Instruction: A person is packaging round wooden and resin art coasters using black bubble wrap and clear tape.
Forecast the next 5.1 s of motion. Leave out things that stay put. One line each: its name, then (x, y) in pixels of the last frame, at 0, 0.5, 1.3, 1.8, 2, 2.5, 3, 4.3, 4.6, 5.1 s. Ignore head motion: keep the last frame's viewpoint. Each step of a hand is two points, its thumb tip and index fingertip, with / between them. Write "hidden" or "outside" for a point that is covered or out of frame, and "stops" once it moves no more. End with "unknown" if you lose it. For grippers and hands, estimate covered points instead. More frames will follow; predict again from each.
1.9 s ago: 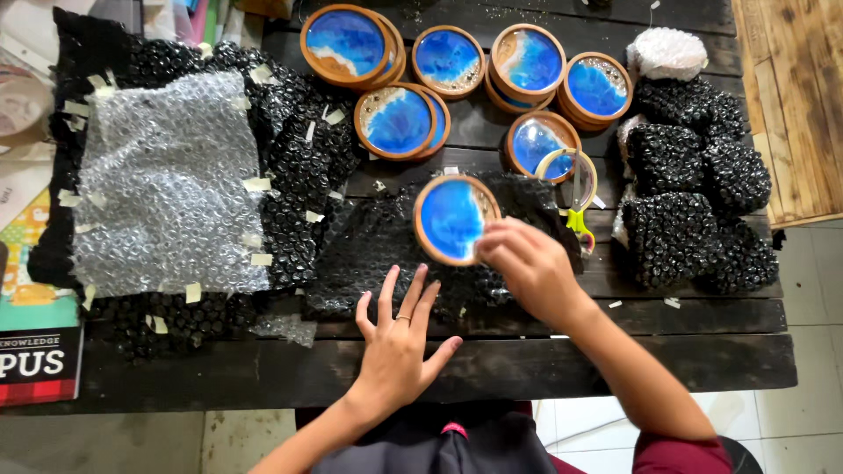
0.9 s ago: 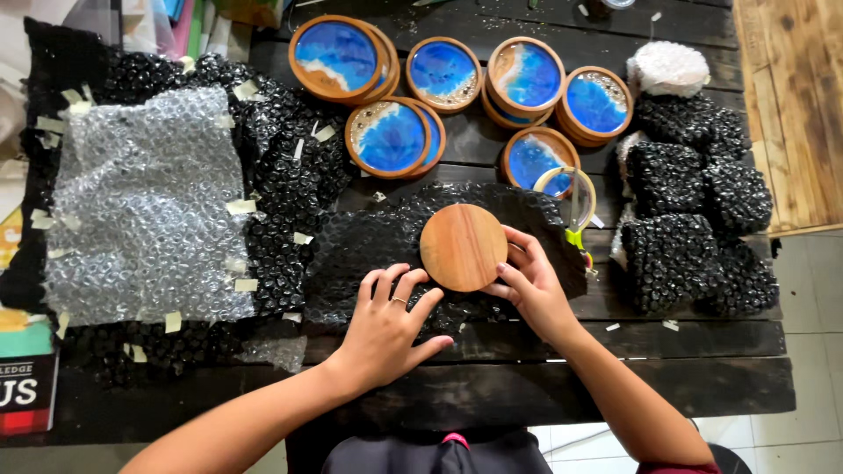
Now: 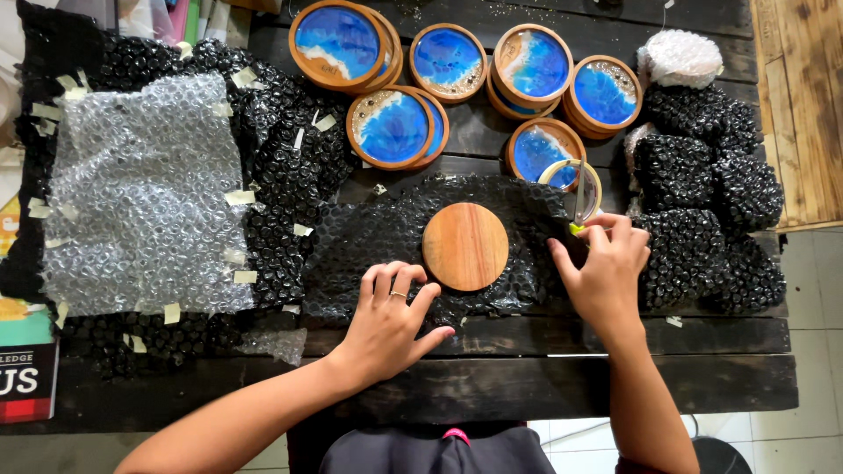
round wooden coaster with blue resin: (465, 246) (465, 246) (472, 260) (459, 258) (465, 260) (460, 263) (447, 267) (463, 260) (463, 260) hidden
black bubble wrap sheet: (435, 253) (443, 262) (423, 261) (418, 257) (428, 255) (426, 256) (422, 261) (492, 252) (430, 258) (441, 249)
left hand: (447, 330)/(433, 294) (452, 343)/(444, 302) (457, 338)/(458, 275) (450, 325)/(444, 277) (448, 315)/(441, 280) (457, 303)/(432, 270) (445, 305)/(423, 267) (452, 296)/(447, 249) (455, 298)/(447, 234) (420, 314)/(437, 264)
right hand: (551, 244)/(582, 244) (583, 243)/(591, 262) (510, 278)/(512, 278) (507, 291)/(488, 259) (535, 248)/(528, 223) (542, 283)/(542, 216) (463, 330)/(514, 248) (597, 286)/(617, 276) (491, 323)/(506, 296) (455, 345)/(459, 293)

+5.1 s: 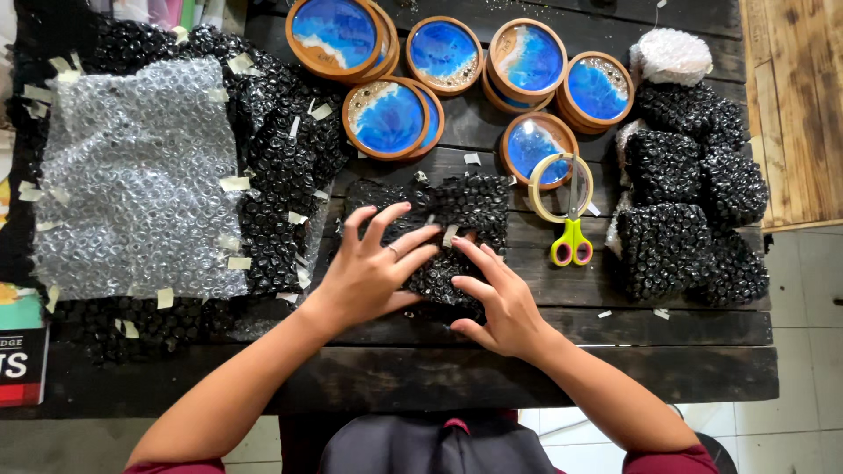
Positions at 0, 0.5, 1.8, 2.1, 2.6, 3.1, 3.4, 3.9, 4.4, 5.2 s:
black bubble wrap sheet: (435, 237) (427, 242) (412, 252) (412, 250) (413, 250) (407, 247) (406, 248) (411, 255) (433, 261) (444, 261)
left hand: (413, 301)/(431, 251) (410, 255)/(422, 237) (359, 245)/(365, 240) (359, 238)/(327, 183) (350, 230)/(322, 185) (342, 225)/(319, 182) (345, 223)/(326, 181) (360, 225)/(343, 184) (433, 237)/(419, 199) (475, 262)/(468, 234)
right hand: (448, 330)/(452, 280) (461, 274)/(463, 229) (417, 299)/(397, 265) (417, 302)/(398, 263) (453, 269)/(436, 228) (415, 295)/(395, 246) (410, 295)/(390, 245) (409, 298)/(398, 241) (447, 270)/(439, 243) (484, 242)/(501, 209)

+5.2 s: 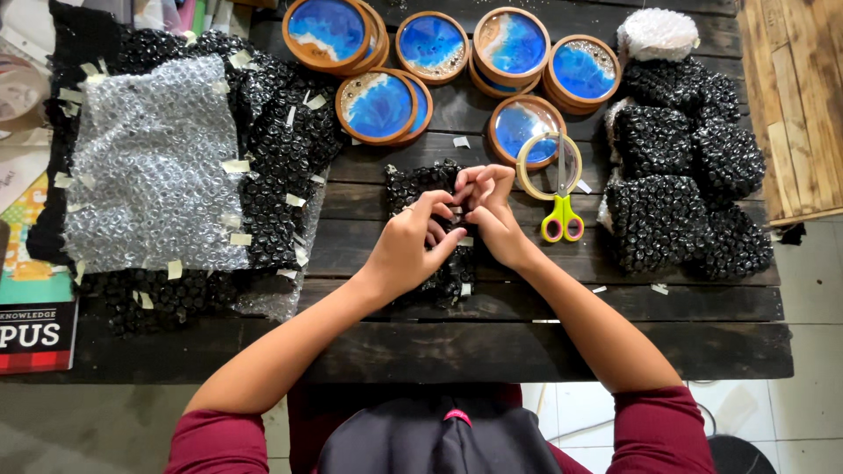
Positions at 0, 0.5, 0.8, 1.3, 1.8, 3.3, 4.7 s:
left hand: (459, 231)/(450, 204) (449, 248)/(457, 208) (448, 247)/(458, 207) (451, 250)/(455, 211) (453, 257)/(458, 210) (451, 269)/(444, 187) (444, 255)/(436, 182)
right hand: (470, 215)/(483, 182) (465, 204)/(467, 200) (462, 205)/(466, 202) (461, 206)/(475, 185) (461, 206)/(469, 181) (452, 246)/(437, 223) (441, 228)/(459, 179)

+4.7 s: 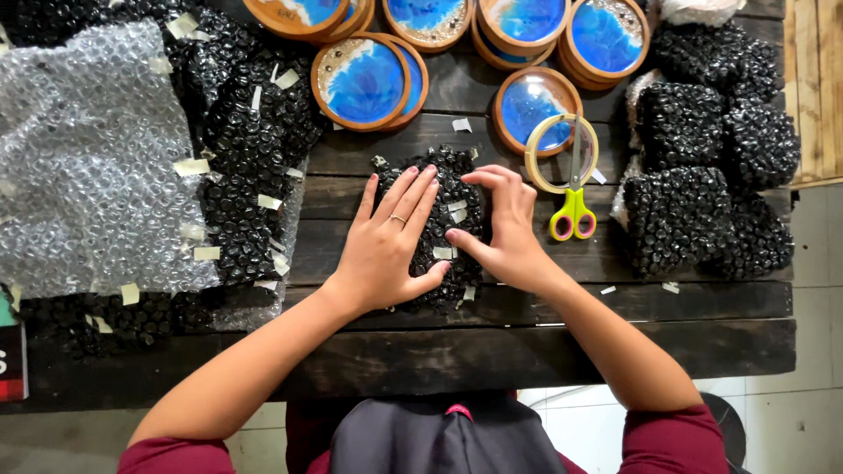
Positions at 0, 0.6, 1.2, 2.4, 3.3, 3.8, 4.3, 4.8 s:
black bubble wrap sheet: (429, 226) (430, 233) (428, 243) (426, 241) (429, 244) (438, 243) (441, 257) (442, 252)
roll of tape: (561, 153) (561, 153) (561, 153) (561, 153) (561, 153) (561, 153) (564, 152) (502, 175)
yellow-handled scissors: (574, 191) (574, 191) (574, 191) (574, 191) (574, 191) (574, 191) (567, 187) (515, 213)
left hand: (445, 264)/(438, 183) (446, 267)/(436, 188) (446, 273)/(438, 197) (444, 272)/(437, 193) (422, 252)/(381, 171) (415, 239)/(423, 204) (495, 206)/(507, 203) (464, 165)/(475, 148)
right hand: (443, 234)/(464, 177) (443, 235)/(467, 168) (446, 237)/(471, 179) (443, 231)/(466, 184) (470, 220)/(499, 190) (507, 202)/(525, 180) (553, 203)/(578, 180) (496, 219)/(504, 207)

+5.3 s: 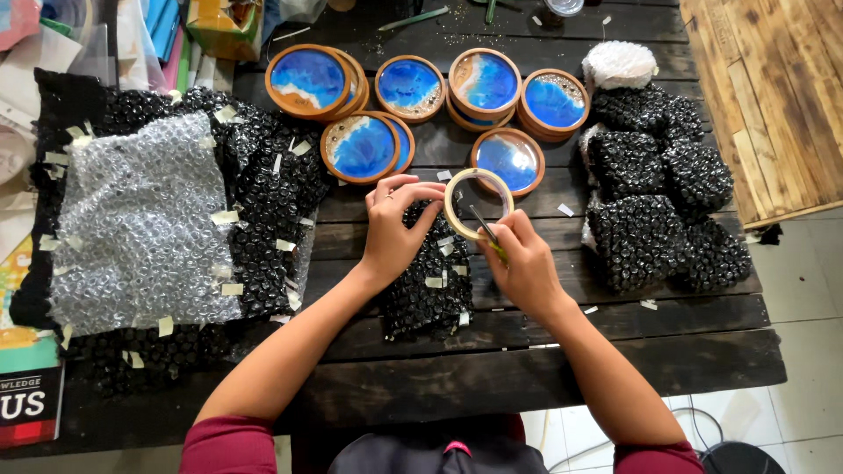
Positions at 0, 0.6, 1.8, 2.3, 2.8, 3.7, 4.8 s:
roll of tape: (478, 204) (472, 211) (473, 192) (478, 199) (482, 203) (495, 209) (499, 210)
yellow-handled scissors: (491, 238) (492, 238) (550, 216) (504, 255) (476, 262) (477, 250) (525, 247)
left hand: (442, 203)/(443, 198) (432, 208)/(427, 210) (426, 188)/(440, 184) (427, 192)/(432, 190) (437, 199)/(442, 198) (450, 215)/(452, 216) (459, 219)/(463, 222)
right hand: (481, 239)/(484, 232) (486, 239)/(482, 232) (554, 202)/(533, 206) (473, 296)/(458, 266) (482, 291)/(456, 295) (463, 272)/(460, 275) (518, 282)/(492, 244)

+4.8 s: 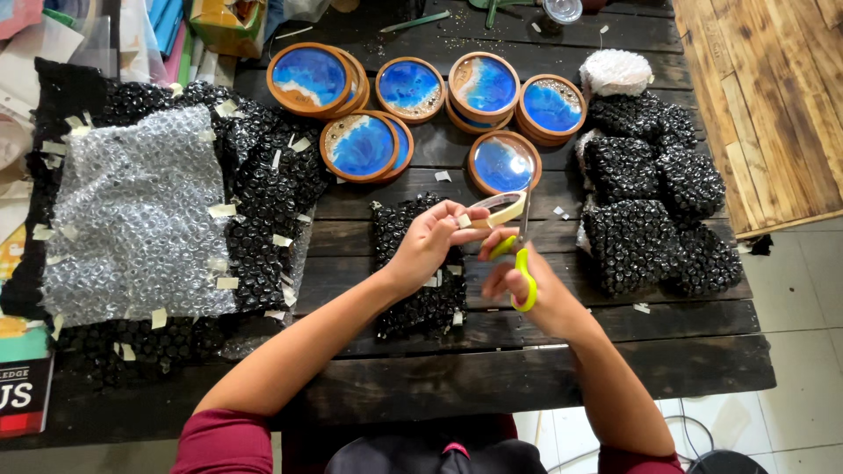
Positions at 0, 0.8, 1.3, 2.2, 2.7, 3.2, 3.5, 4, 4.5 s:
roll of tape: (497, 209) (492, 236) stops
yellow-handled scissors: (522, 245) (542, 238) (520, 231) stops
small piece of tape: (464, 220) (434, 243) (412, 262) (429, 254) (476, 246) (470, 252) (449, 262) (435, 265) (440, 265)
left hand: (457, 218)/(462, 220) (429, 253)/(427, 253) (401, 267)/(398, 265) (401, 270)/(399, 268) (420, 311)/(413, 298) (429, 308)/(421, 307) (429, 320)/(422, 310) (433, 336)/(423, 311) (433, 336)/(425, 311)
right hand: (515, 278)/(489, 242) (515, 251)/(541, 242) (529, 260)/(547, 251) (432, 254)/(432, 254) (477, 242)/(481, 241) (472, 249)/(474, 247) (449, 255)/(459, 255) (435, 260)/(453, 262) (438, 255)/(466, 249)

